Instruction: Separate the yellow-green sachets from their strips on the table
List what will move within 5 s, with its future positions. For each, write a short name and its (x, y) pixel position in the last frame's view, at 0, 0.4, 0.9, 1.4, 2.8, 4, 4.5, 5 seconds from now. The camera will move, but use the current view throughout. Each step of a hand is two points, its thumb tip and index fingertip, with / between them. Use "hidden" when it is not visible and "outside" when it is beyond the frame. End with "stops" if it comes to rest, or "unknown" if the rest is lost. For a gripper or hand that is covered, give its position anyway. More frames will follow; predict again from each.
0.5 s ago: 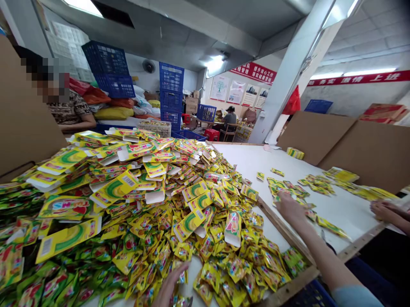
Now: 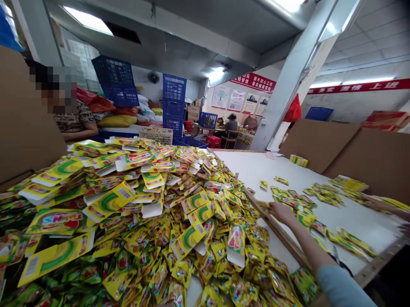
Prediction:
yellow printed carton: (236, 244) (236, 244) (236, 244) (210, 259) (200, 273) stops
right hand: (267, 206)/(269, 205) (250, 227)/(253, 215) (215, 249)/(223, 236) (214, 250)/(213, 236) outside/(181, 306) outside outside outside

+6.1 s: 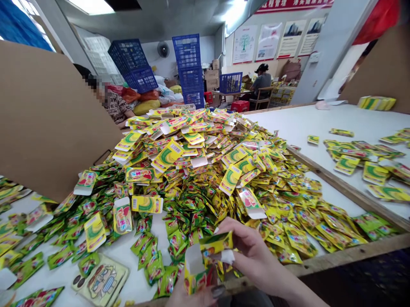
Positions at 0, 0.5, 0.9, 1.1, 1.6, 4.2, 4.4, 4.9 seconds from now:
yellow printed carton: (199, 272) (210, 289) (234, 293) (267, 242) (340, 172) stops
yellow printed carton: (147, 205) (147, 205) (147, 205) (147, 205) (147, 205) (215, 284) (221, 284) (313, 187)
green sachet: (215, 238) (223, 279) hidden hidden hidden hidden hidden hidden
left hand: (218, 287)/(218, 261) outside/(226, 265) outside/(244, 282) (231, 273)/(221, 239) (179, 242)/(173, 232) (236, 300)/(240, 283) outside/(243, 295) (212, 259)/(212, 239)
right hand: (221, 253)/(216, 241) (245, 286)/(223, 289) unknown

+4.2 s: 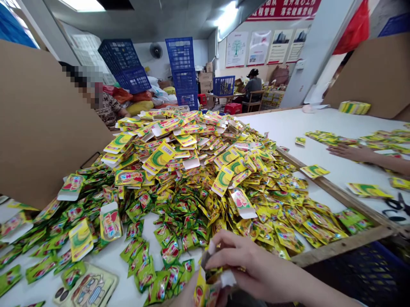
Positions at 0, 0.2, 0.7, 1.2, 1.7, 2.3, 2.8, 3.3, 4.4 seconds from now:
yellow printed carton: (206, 286) (212, 285) (298, 186) (309, 175) stops
yellow printed carton: (242, 203) (242, 203) (242, 203) (242, 203) (242, 203) (247, 204) (247, 206) (234, 258) (307, 180)
yellow sachet: hidden hidden hidden (221, 245) (201, 253) (279, 238) (306, 229) (238, 244) hidden
left hand: (225, 299)/(230, 282) outside/(233, 294) (203, 260)/(203, 241) (186, 246)/(189, 233) (191, 243)/(203, 238) (236, 207)/(254, 200) (256, 222)/(254, 205) (258, 286)/(250, 251) (222, 249)/(227, 227)
right hand: (233, 266)/(210, 265) (236, 263)/(224, 268) (310, 204)/(305, 192) (235, 242)/(224, 234) (225, 278)/(212, 269) (273, 242)/(267, 244) (308, 234)/(300, 226) (257, 249)/(239, 240) (330, 204)/(321, 192)

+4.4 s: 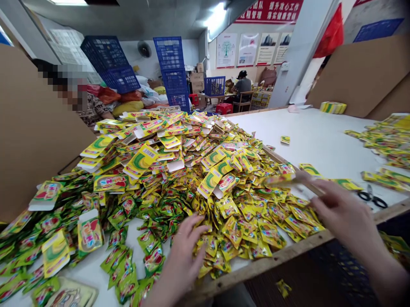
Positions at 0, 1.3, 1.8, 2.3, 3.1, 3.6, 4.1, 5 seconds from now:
yellow printed carton: (282, 179) (303, 145) stops
yellow printed carton: (209, 182) (209, 182) (210, 185) (204, 229) (204, 269) (212, 286) (228, 286) (339, 146)
yellow sachet: hidden (202, 221) (241, 232) (223, 252) (209, 253) hidden hidden hidden
left hand: (203, 253)/(209, 230) (200, 231)/(198, 235) (199, 186)/(213, 184) (202, 235)/(208, 224) (223, 293)/(216, 265) outside/(224, 281) outside/(236, 260) (191, 234)/(194, 226)
right hand: (303, 201)/(296, 190) (208, 231)/(215, 224) (245, 236)/(239, 222) (222, 247)/(212, 237) (226, 254)/(205, 257) (239, 267)/(215, 271) (240, 285)/(234, 291) (217, 255)/(201, 245)

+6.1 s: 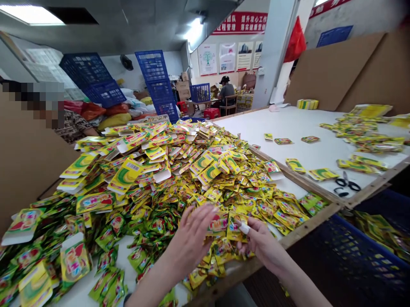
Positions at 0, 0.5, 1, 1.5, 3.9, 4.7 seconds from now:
yellow printed carton: (217, 224) (186, 259) (202, 272) (229, 258) hidden hidden
yellow sachet: (238, 227) (213, 228) (209, 259) hidden hidden hidden
yellow sachet: hidden hidden hidden hidden (186, 233) (174, 236)
left hand: (212, 239)/(214, 210) (199, 264)/(199, 250) (222, 295)/(218, 259) (247, 295)/(234, 233) (159, 220)/(137, 198) unknown
right hand: (239, 225)/(234, 222) (216, 231)/(219, 221) (226, 260)/(208, 263) (241, 265)/(238, 270) (201, 233)/(189, 233) (177, 239)/(171, 235)

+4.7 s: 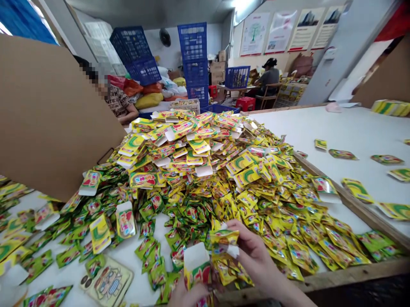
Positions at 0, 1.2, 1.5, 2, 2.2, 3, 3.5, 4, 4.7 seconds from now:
yellow printed carton: hidden (232, 284) (339, 199) (369, 173) (380, 164) stops
yellow printed carton: hidden hidden hidden hidden hidden (199, 170) (209, 226) (211, 255) (227, 278)
yellow sachet: hidden hidden hidden (229, 235) (217, 236) (247, 228) (234, 235) (217, 243) hidden
green sachet: hidden hidden hidden (167, 236) (197, 236) hidden hidden (219, 236) hidden
right hand: (227, 246)/(220, 239) outside/(231, 306) (344, 218)/(334, 200) (233, 232)/(228, 230) (226, 232)/(229, 239) (246, 235)/(240, 227) (234, 255)/(218, 245) (233, 247)/(219, 241) (256, 273)/(245, 284)

